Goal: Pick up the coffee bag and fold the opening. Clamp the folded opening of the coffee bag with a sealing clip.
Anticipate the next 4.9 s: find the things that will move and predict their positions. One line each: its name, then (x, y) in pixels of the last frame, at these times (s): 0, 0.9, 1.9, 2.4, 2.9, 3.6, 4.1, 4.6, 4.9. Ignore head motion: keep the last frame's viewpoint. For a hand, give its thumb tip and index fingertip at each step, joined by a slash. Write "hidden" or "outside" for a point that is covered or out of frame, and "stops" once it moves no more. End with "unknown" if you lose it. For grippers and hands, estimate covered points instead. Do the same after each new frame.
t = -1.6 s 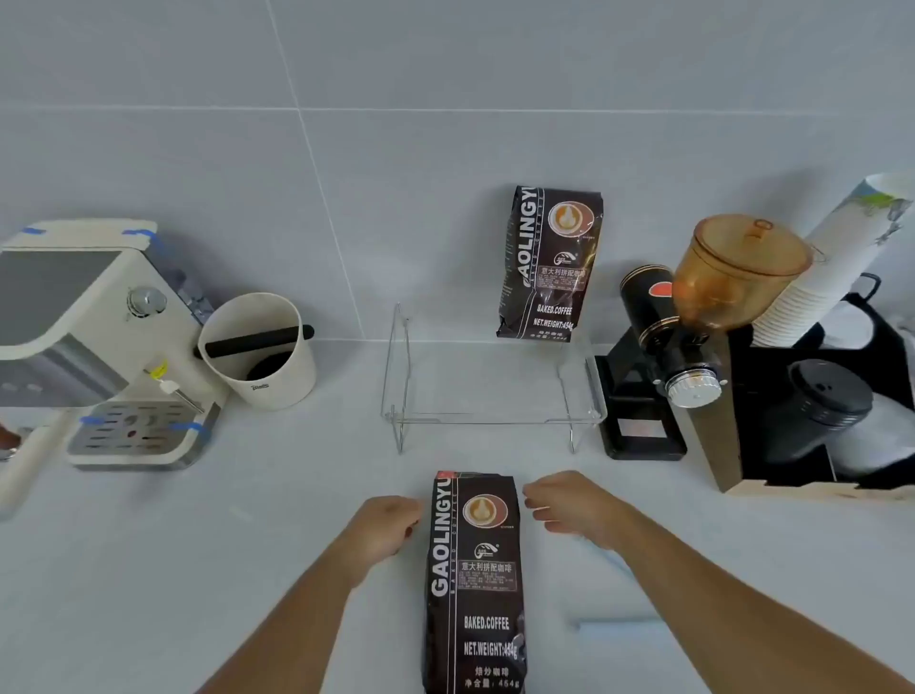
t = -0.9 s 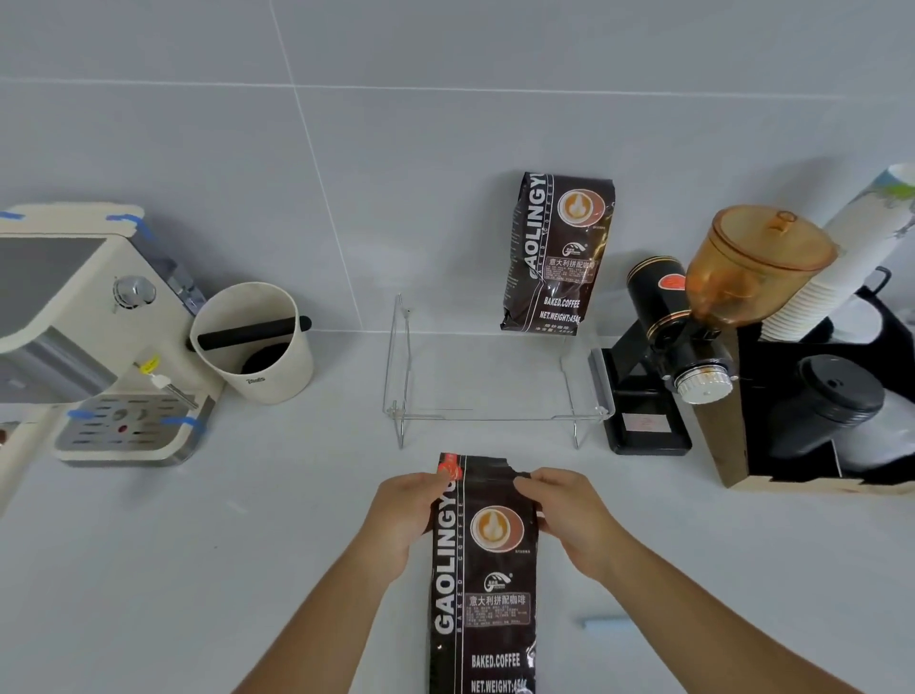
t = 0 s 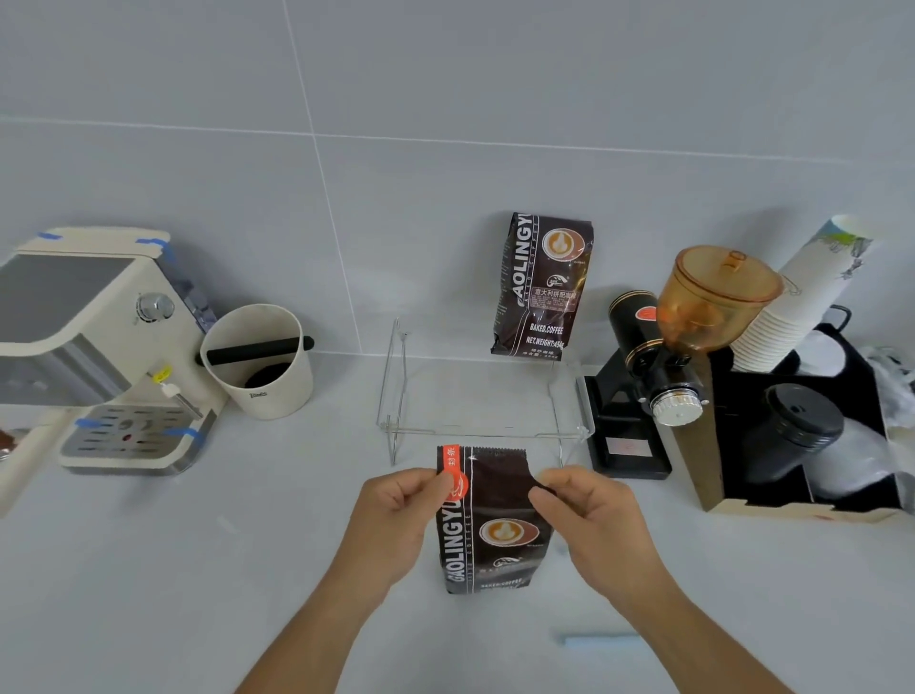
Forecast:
dark brown coffee bag: (492, 524) (488, 534) (493, 548) (492, 559) (497, 553) stops
light blue sealing clip: (603, 638) (603, 638) (603, 638) (603, 638) (603, 638) (603, 638) (636, 615) (657, 562) (604, 530)
left hand: (451, 477)/(466, 492) (453, 481)/(458, 441) (466, 526)/(473, 492) (478, 511)/(488, 512) (469, 504)/(470, 509) (445, 514)/(449, 513) (434, 518)/(447, 504) stops
right hand: (529, 493)/(526, 486) (503, 483)/(500, 468) (503, 483)/(496, 485) (499, 519)/(490, 526) (530, 498)/(527, 499) (638, 554)/(638, 566) (659, 621)/(663, 636) (668, 562)/(666, 563) (611, 504)/(610, 506)

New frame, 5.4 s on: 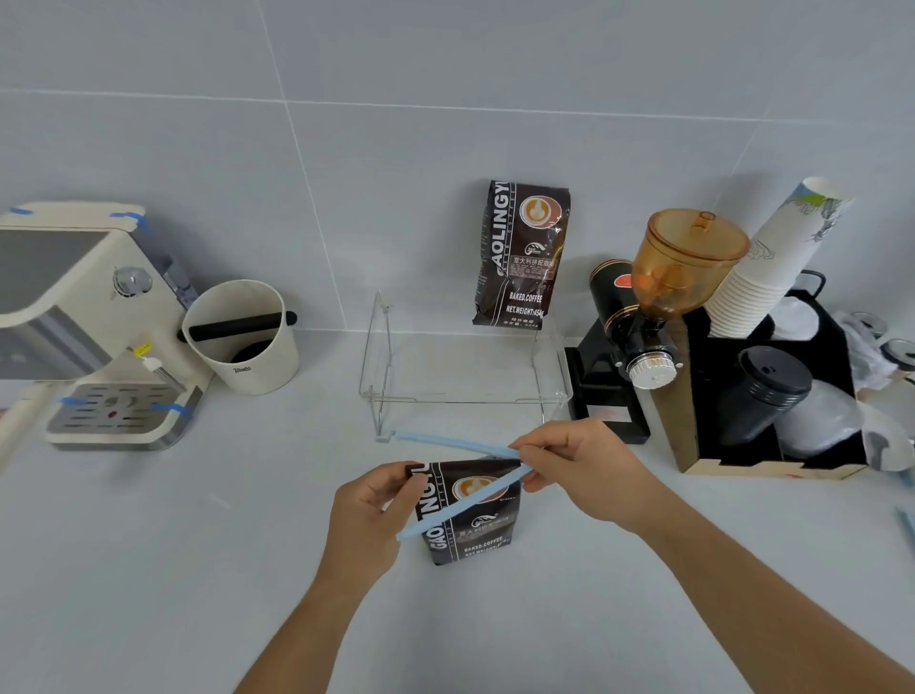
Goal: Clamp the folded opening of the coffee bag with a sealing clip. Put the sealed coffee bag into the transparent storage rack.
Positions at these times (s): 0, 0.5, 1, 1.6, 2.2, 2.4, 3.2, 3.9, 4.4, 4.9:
dark brown coffee bag: (470, 511) (467, 510) (463, 512) (464, 514) (463, 515) (464, 511) (466, 492) (439, 307) (422, 255) (421, 262)
light blue sealing clip: (462, 475) (461, 479) (457, 474) (448, 471) (455, 472) (455, 468) (457, 443) (426, 221) (407, 179) (405, 189)
left hand: (416, 481)/(428, 473) (415, 477)/(428, 470) (402, 476)/(422, 487) (408, 488)/(387, 475) (404, 479)/(367, 488) (406, 479)/(375, 490) (427, 508)/(438, 484) (387, 326)/(401, 299) (380, 265)/(395, 243) (385, 271)/(396, 253)
right hand: (520, 453)/(505, 453) (517, 480)/(503, 457) (512, 477)/(498, 460) (509, 469)/(499, 458) (503, 472)/(501, 462) (506, 471)/(502, 453) (510, 492)/(492, 487) (491, 314)/(473, 305) (461, 260)/(445, 260) (452, 270)/(438, 250)

